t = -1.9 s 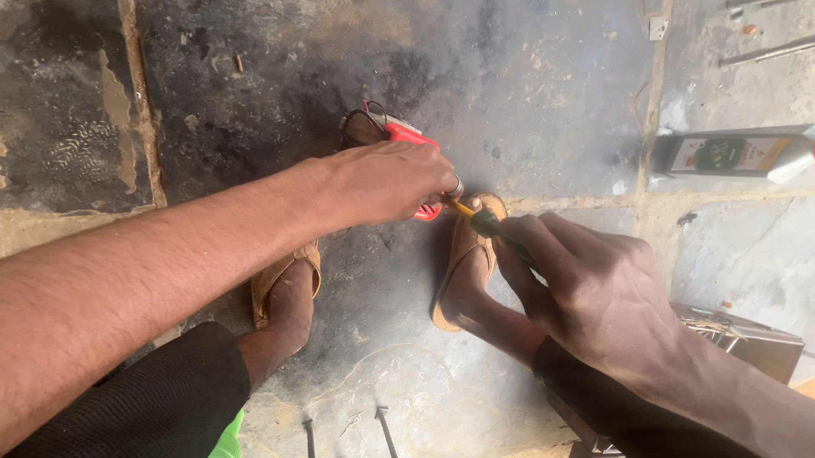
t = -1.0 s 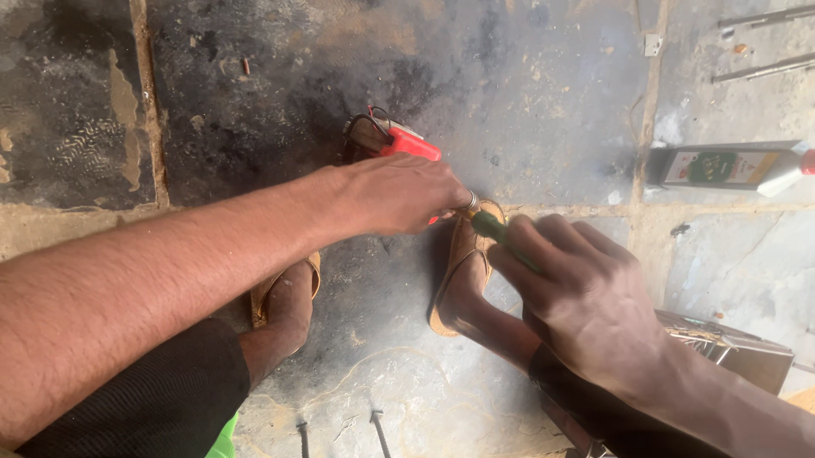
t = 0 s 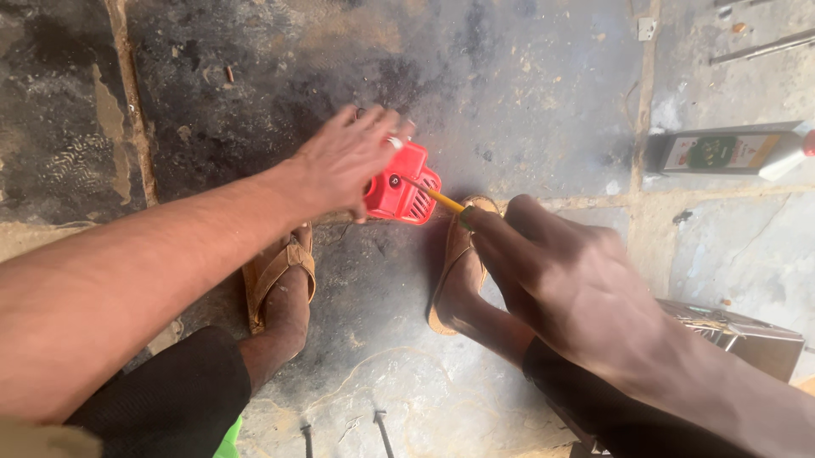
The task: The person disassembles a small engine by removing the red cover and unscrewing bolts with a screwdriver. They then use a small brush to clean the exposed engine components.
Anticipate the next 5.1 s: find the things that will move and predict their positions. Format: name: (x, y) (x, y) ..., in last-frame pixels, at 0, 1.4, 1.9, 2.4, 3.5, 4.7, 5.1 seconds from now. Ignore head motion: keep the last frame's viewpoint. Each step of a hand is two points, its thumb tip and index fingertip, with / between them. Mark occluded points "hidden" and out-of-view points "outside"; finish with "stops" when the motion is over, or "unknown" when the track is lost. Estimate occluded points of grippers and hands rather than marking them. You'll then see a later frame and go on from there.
red plastic engine cover: (401, 184) (412, 189) (430, 174) (417, 195) (542, 149) (515, 126) (515, 126)
small metal engine: hidden (345, 122) (374, 118) (375, 117) (425, 192) (418, 108) (435, 118)
yellow screwdriver with green handle: (448, 202) (503, 176) (437, 165) (435, 179) (606, 162) (591, 166) (597, 152)
left hand: (360, 220)/(402, 121) (345, 222)/(399, 141) (351, 189)/(411, 140) (354, 188)/(417, 140) (427, 188)/(490, 99) (430, 151)/(403, 72) (421, 167)/(425, 72)
right hand: (496, 258)/(468, 213) (485, 236)/(476, 221) (419, 220)/(414, 202) (426, 240)/(417, 214) (571, 187)/(555, 165) (557, 200)/(560, 191) (556, 199)/(556, 187)

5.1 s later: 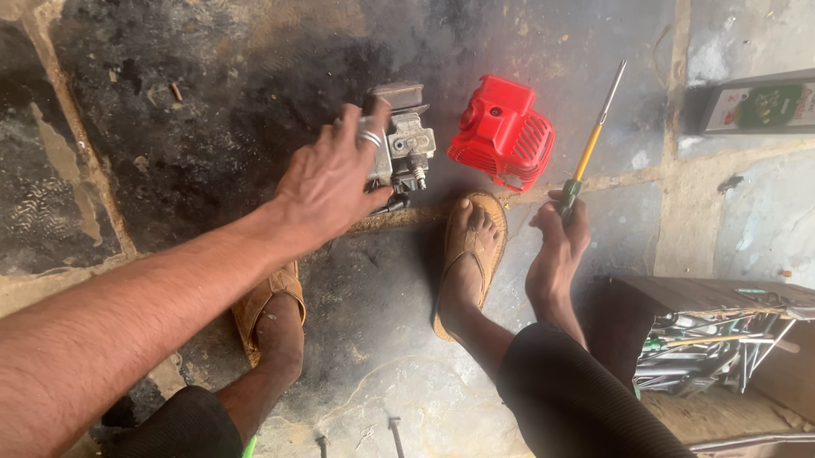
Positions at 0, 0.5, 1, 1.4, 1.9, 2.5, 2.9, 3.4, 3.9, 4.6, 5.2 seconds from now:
small metal engine: (397, 145) (387, 114) (365, 78) (363, 76) (342, 158) (361, 170) (372, 183) (369, 183) (367, 181) (368, 182) (376, 168)
yellow screwdriver with green handle: (588, 153) (503, 172) (469, 184) (464, 172) (449, 220) (358, 210) (315, 203) (295, 202) (289, 207) (284, 202) hidden
left hand: (392, 199)/(378, 98) (383, 119)/(359, 39) (358, 105)/(302, 6) (346, 126)/(310, 6) (289, 148)/(384, 117) (352, 239)/(366, 118) (371, 234)/(375, 129) (372, 234)/(374, 131) (374, 233)/(376, 133) (376, 233)/(376, 131) (386, 196)/(355, 129)
right hand: (548, 211)/(549, 196) (496, 247)/(492, 231) (484, 238)/(491, 210) (479, 229)/(488, 198) (493, 266)/(486, 233) (403, 241)/(402, 214) (346, 214)/(354, 216) (323, 224)/(328, 217) (318, 230)/(318, 218) (308, 218)/(310, 211) (270, 204)/(234, 174)

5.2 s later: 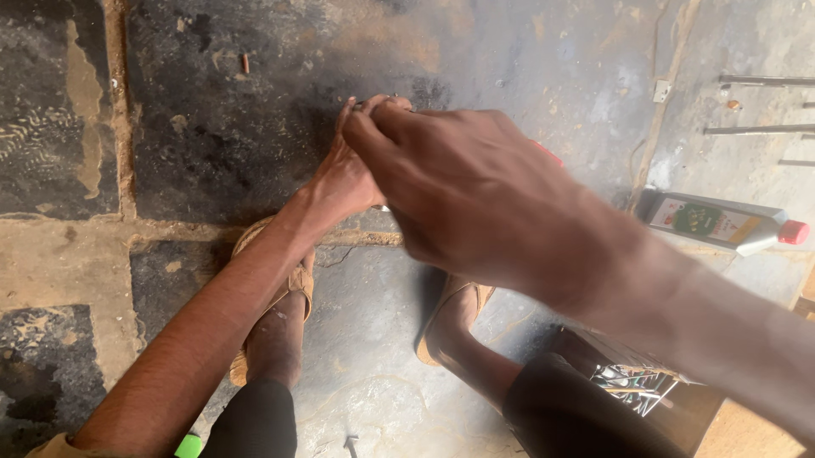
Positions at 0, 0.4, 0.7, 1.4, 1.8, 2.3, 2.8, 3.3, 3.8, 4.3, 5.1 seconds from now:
small metal engine: (428, 155) (437, 147) (431, 127) (434, 140) (425, 143) (442, 129) (403, 115) (511, 55) stops
yellow screwdriver with green handle: hidden hidden hidden hidden (394, 165) (424, 195) (453, 223) (480, 250) (369, 187) (400, 209) (459, 289)
left hand: (419, 184)/(410, 110) (416, 172)/(405, 111) (422, 173)/(414, 106) (423, 190)/(431, 110) (405, 194)/(426, 98) (408, 184)/(404, 113) (430, 163)/(422, 116) (449, 265)/(467, 235) (358, 169)/(361, 160) (400, 181)/(402, 165) (470, 280)/(490, 264)
right hand: (390, 171)/(357, 132) (348, 179)/(351, 198) (356, 192)/(343, 185) (276, 150)/(326, 181) (260, 197)/(292, 225) (244, 183)/(305, 196) (340, 190)/(352, 177) (526, 272)/(494, 237) (512, 273)/(500, 235) (495, 293)/(481, 256) (473, 336)/(463, 318)

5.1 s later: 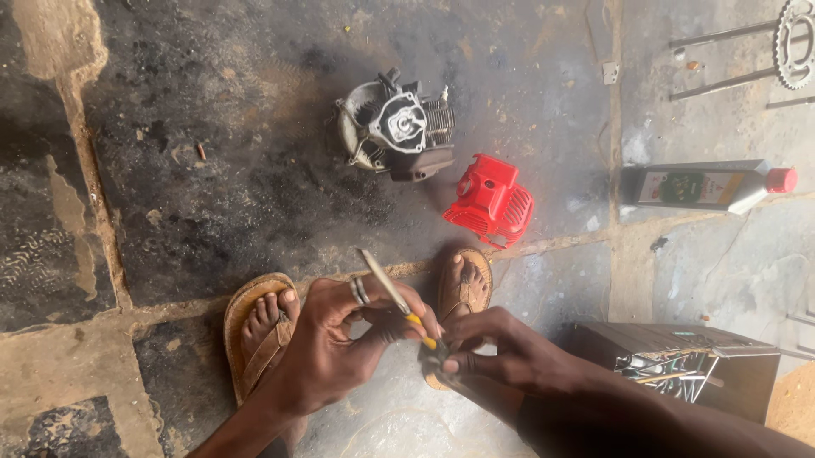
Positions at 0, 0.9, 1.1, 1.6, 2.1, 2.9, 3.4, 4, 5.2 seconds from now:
small metal engine: (396, 130) (395, 123) (393, 125) (411, 148) (349, 207) (339, 258) (341, 254) (330, 253) (325, 243)
yellow screwdriver with green handle: (420, 331) (493, 219) (476, 225) (475, 218) (477, 232) (424, 285) (422, 281) (396, 274) (384, 261)
left hand: (415, 326)/(427, 308) (377, 120)/(345, 90) (373, 144)/(338, 60) (380, 166)/(357, 124) (321, 248)/(288, 214) (326, 301)/(313, 227) (330, 298)/(318, 226) (323, 284)/(308, 220) (301, 269)/(283, 217)
right hand: (450, 371)/(442, 354) (497, 277)/(486, 256) (500, 280)/(490, 257) (508, 272)/(497, 240) (530, 278)/(511, 248) (514, 339)/(459, 293) (502, 332)/(449, 294) (447, 295)/(444, 285) (417, 275)/(396, 258)

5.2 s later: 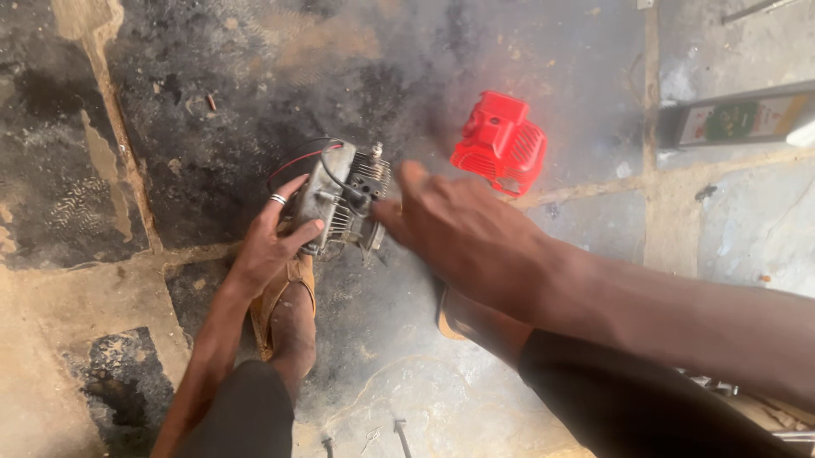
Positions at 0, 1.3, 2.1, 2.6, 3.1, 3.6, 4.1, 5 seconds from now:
small metal engine: (341, 198) (350, 168) stops
yellow screwdriver with green handle: (386, 206) hidden (402, 211) (385, 226) hidden hidden hidden (394, 213)
left hand: (321, 225)/(306, 176) (396, 221)/(394, 206) (394, 220)/(390, 207) (391, 226)/(393, 222) (382, 219)/(401, 199) (380, 213)/(397, 202) (387, 213)/(386, 199) (384, 218)/(387, 218)
right hand: (419, 221)/(399, 204) (436, 232)/(370, 196) (435, 238)/(415, 205) (430, 258)/(383, 235) (442, 251)/(429, 236) (432, 249)/(413, 231) (415, 229)/(408, 214) (427, 256)/(369, 232)

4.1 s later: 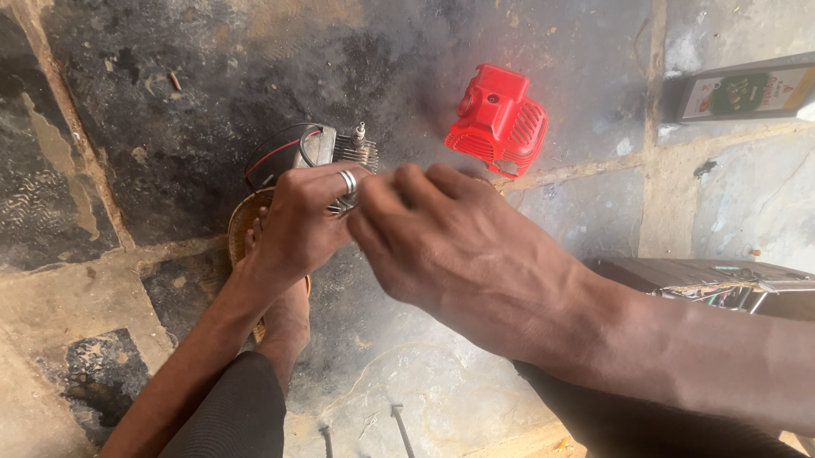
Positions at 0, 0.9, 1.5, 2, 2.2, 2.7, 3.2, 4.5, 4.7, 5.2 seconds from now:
yellow screwdriver with green handle: hidden (381, 207) hidden hidden hidden hidden (385, 220) (383, 223) (369, 207) (399, 215)
left hand: (377, 202)/(376, 186) (375, 205)/(378, 205) (390, 221)/(396, 199) (387, 217)/(390, 190) (381, 221)/(384, 206) (381, 222)/(394, 205) (374, 218)/(387, 203) (380, 210)/(382, 184) (379, 213)/(383, 185) (368, 222)/(375, 185)
right hand: (404, 226)/(397, 209) (417, 255)/(352, 230) (414, 260)/(386, 246) (410, 245)/(389, 227) (407, 260)/(368, 234) (404, 275)/(377, 253) (415, 278)/(369, 253) (422, 261)/(360, 219) (417, 257)/(389, 236) (419, 263)/(382, 239)

